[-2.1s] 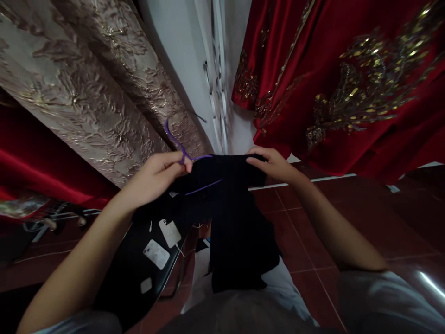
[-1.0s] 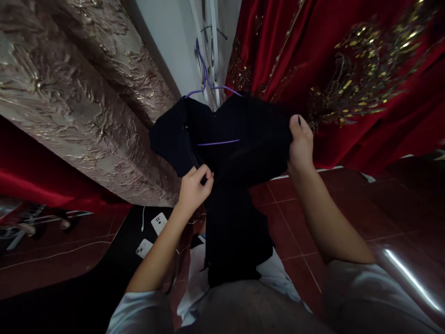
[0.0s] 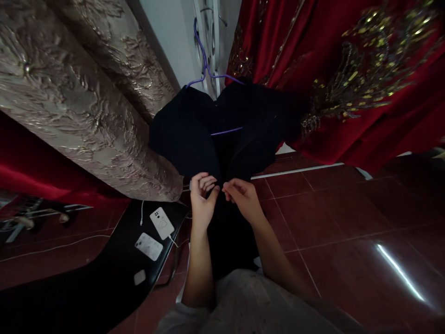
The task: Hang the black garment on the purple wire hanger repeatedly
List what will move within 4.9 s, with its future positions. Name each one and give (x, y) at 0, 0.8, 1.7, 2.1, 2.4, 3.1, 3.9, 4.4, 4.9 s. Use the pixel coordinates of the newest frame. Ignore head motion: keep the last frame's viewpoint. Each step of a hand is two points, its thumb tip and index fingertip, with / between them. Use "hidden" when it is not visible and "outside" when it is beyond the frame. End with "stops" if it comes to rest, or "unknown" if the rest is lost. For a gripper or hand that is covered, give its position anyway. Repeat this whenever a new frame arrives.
black garment: (228, 172) (229, 171) (225, 186) (231, 211) (233, 211) (225, 200) (228, 188) (231, 166) (229, 166)
left hand: (220, 186)/(208, 176) (220, 155)/(212, 146) unknown
right hand: (222, 183)/(223, 192) (218, 84)/(219, 114) (213, 160)/(218, 170) (222, 176)/(229, 161) (221, 164)/(219, 168) (216, 134)/(207, 127) (251, 132)/(247, 114) unknown

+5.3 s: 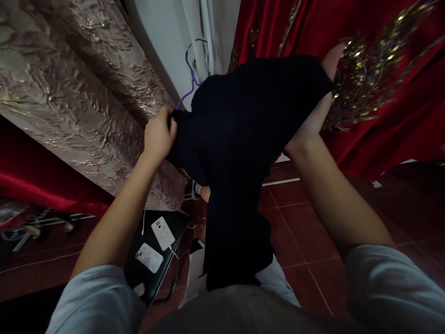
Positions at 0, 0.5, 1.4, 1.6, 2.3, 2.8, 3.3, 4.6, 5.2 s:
black garment: (235, 165) (234, 155) (221, 214) (222, 186) (221, 192) (219, 182) (223, 180) (220, 177) (225, 183)
purple wire hanger: (195, 90) (195, 73) (192, 153) (237, 100) (215, 98) stops
left hand: (178, 117)/(176, 117) (174, 106)/(173, 109) (201, 149)/(208, 141) (168, 147)/(187, 157) (185, 170)/(177, 162) (192, 189)/(185, 182) (227, 196)/(230, 200) (228, 193)/(222, 196) (224, 129)/(222, 117)
right hand: (342, 46)/(261, 67) (318, 56)/(258, 75) (229, 167)/(228, 136) (254, 145)/(268, 112) (245, 148)/(250, 115) (225, 183)/(229, 187) (228, 186)/(230, 203) (232, 121)/(228, 135) (225, 118)/(230, 135)

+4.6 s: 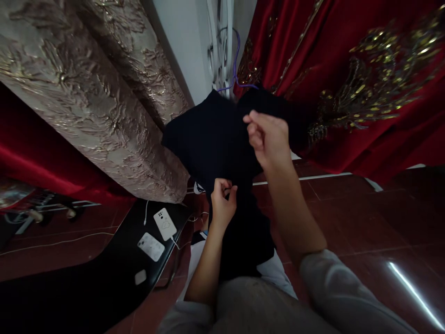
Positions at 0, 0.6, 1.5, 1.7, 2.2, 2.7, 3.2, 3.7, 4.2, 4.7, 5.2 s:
black garment: (229, 169) (236, 175) (242, 185) (239, 194) (242, 202) (241, 216) (232, 207) (232, 197) (238, 183) (242, 169) (240, 167)
purple wire hanger: (235, 87) (235, 87) (235, 87) (235, 87) (235, 87) (235, 87) (235, 87) (235, 87) (235, 84) (228, 80) (231, 83)
left hand: (235, 186)/(229, 189) (239, 119)/(237, 106) unknown
right hand: (248, 110)/(242, 125) (242, 106)/(244, 125) (225, 157)/(230, 165) (254, 169)/(257, 179) (236, 172)/(235, 173) (255, 195)/(270, 200) (228, 129)/(224, 132) (241, 135)/(249, 144) (292, 123)/(309, 101) unknown

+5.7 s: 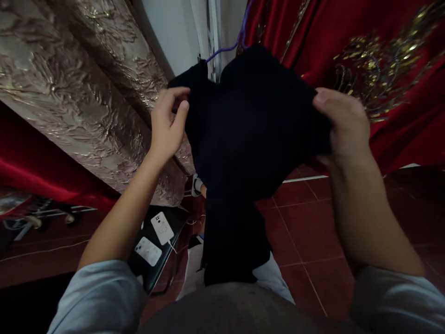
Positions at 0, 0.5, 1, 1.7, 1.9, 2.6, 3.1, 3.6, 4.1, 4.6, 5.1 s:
black garment: (238, 158) (220, 213) (220, 184) (226, 181) (224, 175) (223, 178) (225, 177) (223, 173) (222, 173) (222, 175) (229, 177)
purple wire hanger: (241, 46) (181, 177) (180, 99) (203, 100) stops
left hand: (192, 100)/(194, 94) (171, 191)/(180, 191) (162, 135)/(149, 115) (212, 180)/(210, 184) (216, 187)/(215, 190) (218, 195)/(206, 190) (224, 196)/(220, 192) (227, 187)/(226, 191) (219, 116)/(224, 110) (144, 100)/(150, 108) (194, 162)/(196, 166)
right hand: (301, 104)/(301, 114) (232, 162)/(227, 146) unknown

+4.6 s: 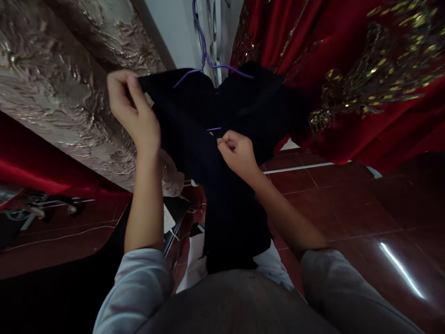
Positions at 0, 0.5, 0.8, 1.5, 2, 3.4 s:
black garment: (224, 165) (231, 167) (230, 206) (229, 195) (227, 186) (225, 179)
left hand: (130, 76)/(139, 87) (193, 152)/(195, 155) (226, 147)/(231, 154) (194, 170)/(193, 168) (167, 155)/(163, 158) (141, 124)/(140, 122)
right hand: (216, 143)/(224, 152) (244, 167)/(243, 175) (239, 169)/(246, 156) (233, 133)/(225, 126) (243, 123)/(248, 129) (244, 120)/(256, 128)

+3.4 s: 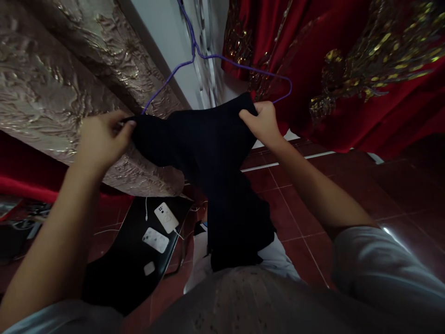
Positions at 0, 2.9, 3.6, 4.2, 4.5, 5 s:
black garment: (224, 176) hidden (234, 185) (227, 199) (220, 168) (222, 166)
purple wire hanger: (197, 61) hidden (139, 91) (161, 144) (204, 52) (210, 46)
left hand: (132, 125)/(131, 123) (151, 107)/(163, 104) (155, 109)/(166, 117) (147, 166)/(155, 159) (157, 137)/(145, 113) (198, 156)/(209, 134)

